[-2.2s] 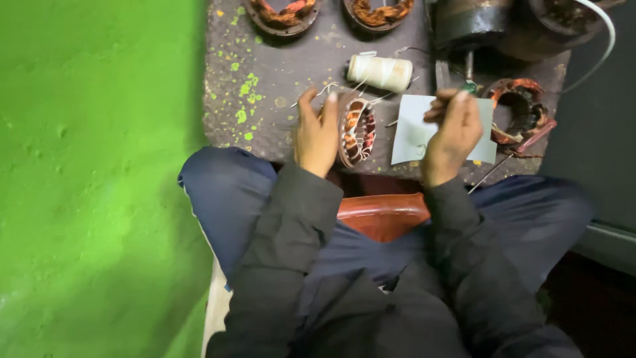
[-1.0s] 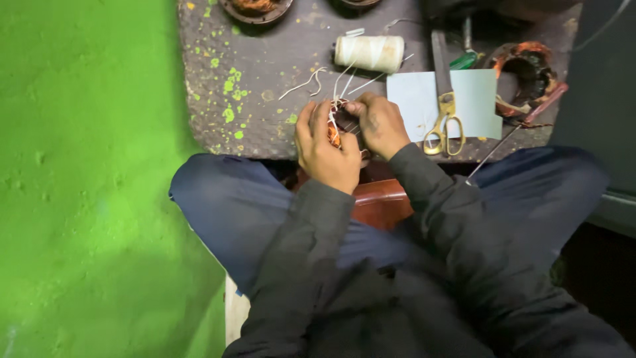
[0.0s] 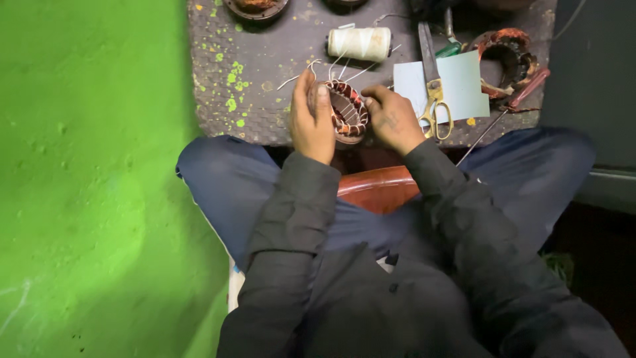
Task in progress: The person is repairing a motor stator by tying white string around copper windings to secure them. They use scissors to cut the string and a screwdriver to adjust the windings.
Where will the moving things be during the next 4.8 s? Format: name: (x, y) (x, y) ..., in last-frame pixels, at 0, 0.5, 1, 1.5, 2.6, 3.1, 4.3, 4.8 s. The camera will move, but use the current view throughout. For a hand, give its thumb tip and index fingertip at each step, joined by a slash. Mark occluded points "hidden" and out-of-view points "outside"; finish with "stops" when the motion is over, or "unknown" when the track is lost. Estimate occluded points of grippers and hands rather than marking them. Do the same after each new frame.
copper-wound stator laced with white string: (344, 109) (344, 91) (327, 86) (340, 94) (301, 79) (290, 88) (300, 86) (294, 82)
green-handled screwdriver: (446, 53) (446, 53) (446, 53) (446, 53) (446, 53) (443, 49) (412, 90) (337, 123)
gold-handled scissors: (434, 89) (434, 89) (434, 89) (429, 76) (406, 99) (409, 121) (399, 75) (404, 82)
pale blue insulation paper sheet: (439, 89) (439, 89) (439, 89) (427, 85) (427, 105) (420, 117) (429, 118) (423, 112)
left hand: (323, 90)/(305, 70) (340, 53)/(321, 20) (330, 61)/(302, 47) (343, 87)/(323, 52) (306, 56)/(282, 40) (299, 59)/(277, 52) (307, 57)/(284, 50) (297, 46)/(275, 40)
right hand: (369, 100)/(366, 93) (377, 124)/(371, 103) (471, 121)/(478, 115) (426, 96)/(435, 86) (415, 73)/(413, 57) (414, 61)/(432, 59) (408, 99)/(423, 87) (351, 143)/(357, 115)

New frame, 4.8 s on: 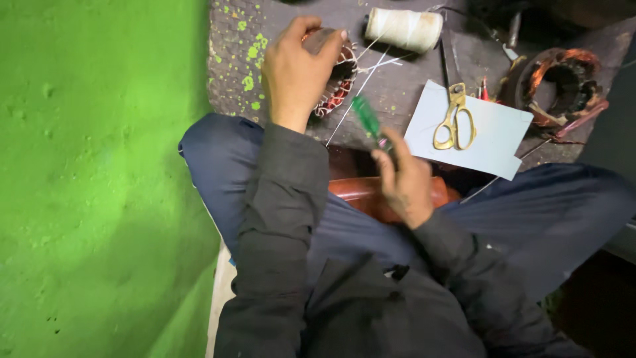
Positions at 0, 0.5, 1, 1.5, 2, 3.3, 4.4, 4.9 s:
copper-wound stator laced with white string: (329, 72) (329, 66) (330, 74) (330, 71) (332, 71) (337, 61) (344, 81) (347, 60)
green-handled screwdriver: (376, 134) (464, 145) (484, 189) (361, 131) (356, 132) (403, 109) (430, 59) (408, 76)
left hand: (340, 31)/(316, 19) (336, 29)/(314, 18) (337, 34)/(315, 21) (340, 35)/(319, 21) (345, 35)/(323, 20) (354, 39)/(313, 23) (371, 71)/(331, 26) (313, 31)/(302, 16)
right hand: (380, 150)/(393, 120) (407, 172)/(407, 158) (395, 160)/(392, 155) (387, 168)/(382, 164) (376, 167)/(375, 157) (413, 149)/(407, 143) (492, 15)/(461, 42) (415, 101)/(396, 112)

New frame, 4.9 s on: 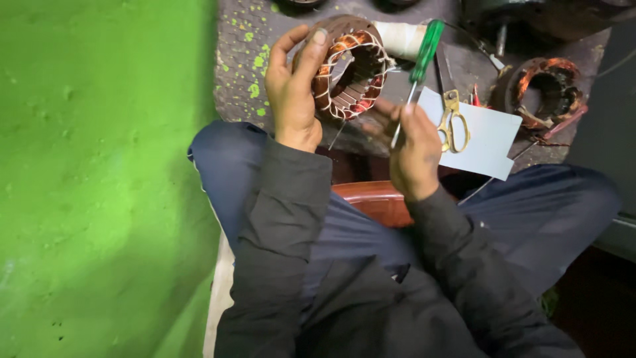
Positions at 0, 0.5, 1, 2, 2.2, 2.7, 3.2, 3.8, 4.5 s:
copper-wound stator laced with white string: (350, 68) (347, 79) (343, 86) (314, 74) (322, 63) (333, 67) stops
green-handled screwdriver: (417, 76) (368, 18) hidden hidden hidden hidden (543, 195) (537, 239) (395, 116)
left hand: (319, 41)/(307, 28) (341, 60)/(328, 37) (361, 65)/(335, 42) (257, 93)/(264, 44) (318, 63)/(296, 31) (351, 48)/(321, 32) (350, 39)/(323, 31) (354, 34)/(333, 24) (353, 33)/(329, 28)
right hand: (413, 106)/(395, 116) (369, 1)/(363, 24) (412, 19)/(395, 21) unknown

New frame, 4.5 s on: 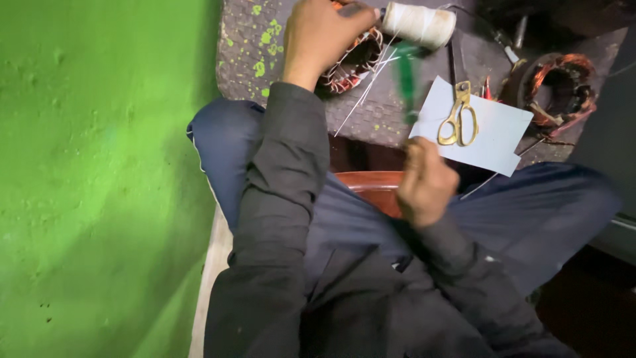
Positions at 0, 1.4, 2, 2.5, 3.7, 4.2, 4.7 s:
copper-wound stator laced with white string: (352, 50) (354, 50) (353, 50) (352, 48) (362, 67) (354, 69) (358, 59)
green-handled screwdriver: (409, 104) (358, 115) (355, 110) (368, 113) (389, 113) (386, 120) (420, 117)
left hand: (375, 15)/(349, 9) (370, 19)/(342, 9) (368, 20)/(341, 10) (375, 16)/outside (373, 59)/(375, 25) (372, 32)/(365, 21) (368, 20)/(361, 12)
right hand: (409, 153)/(409, 148) (374, 146)/(367, 142) (370, 140)/(369, 138) (379, 146)/(383, 148) (407, 152)/(401, 147) (404, 163)/(402, 157) (413, 169)/(407, 163)

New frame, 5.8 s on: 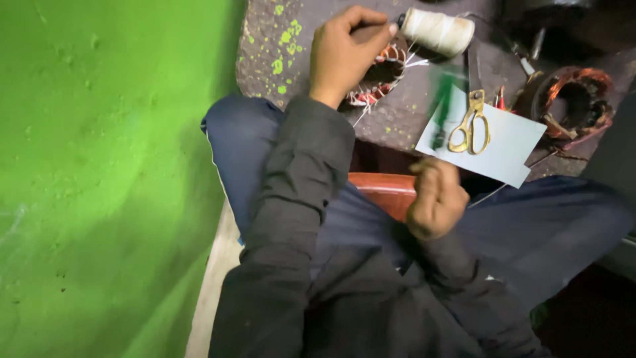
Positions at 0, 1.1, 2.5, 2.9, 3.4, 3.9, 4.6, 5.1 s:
copper-wound stator laced with white string: (376, 67) (378, 68) (377, 67) (378, 71) (379, 70) (389, 67) (367, 59) (379, 57)
green-handled screwdriver: (438, 134) (400, 133) (393, 124) (395, 127) (374, 135) (433, 110) (445, 105) (384, 129)
left hand: (391, 30)/(381, 23) (396, 31)/(383, 26) (395, 32)/(384, 23) (400, 35)/(386, 26) (400, 44)/(376, 20) (379, 89)/(390, 22) (381, 54)/(397, 46) (391, 25)/(390, 7)
right hand: (422, 172)/(413, 169) (410, 165)/(410, 159) (407, 155)/(411, 157) (394, 162)/(398, 159) (384, 167)/(388, 170) (437, 151)/(427, 160) (447, 147)/(431, 149) (401, 160)/(402, 155)

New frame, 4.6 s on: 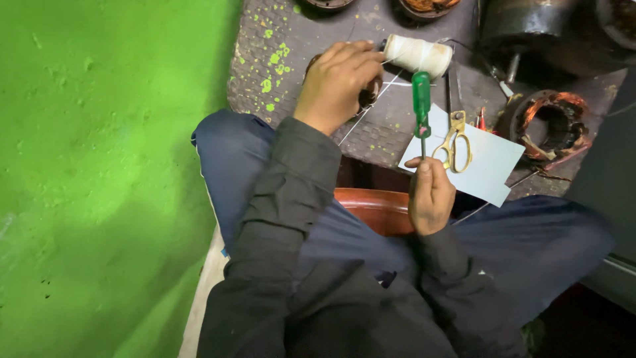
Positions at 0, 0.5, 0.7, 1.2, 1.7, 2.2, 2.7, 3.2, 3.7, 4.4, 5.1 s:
copper-wound stator laced with white string: (348, 82) (359, 80) (356, 83) (361, 82) (358, 79) (359, 85) (361, 79) (361, 77) (362, 80) (367, 81) (369, 70)
green-handled screwdriver: (422, 124) (367, 146) (498, 178) (478, 219) (378, 136) (378, 143) (371, 136) (367, 139) (374, 137) (368, 147) (401, 123)
left hand: (361, 77)/(375, 70) (369, 51)/(368, 36) (365, 52)/(366, 39) (369, 55)/(370, 42) (369, 52)/(371, 39) (370, 48)/(373, 35) (374, 49)/(376, 36) (370, 47)/(372, 35) (373, 49)/(375, 36) (376, 52)/(357, 42) (364, 82)/(361, 35)
right hand: (425, 164)/(411, 166) (383, 176)/(385, 171) (424, 219)/(424, 196) (398, 187)/(389, 182) (388, 172)/(389, 172) (388, 167)/(392, 170) (384, 169)/(385, 165) (381, 170)/(377, 171) (386, 164)/(387, 168) (377, 174)/(372, 182) (401, 160)/(391, 170)

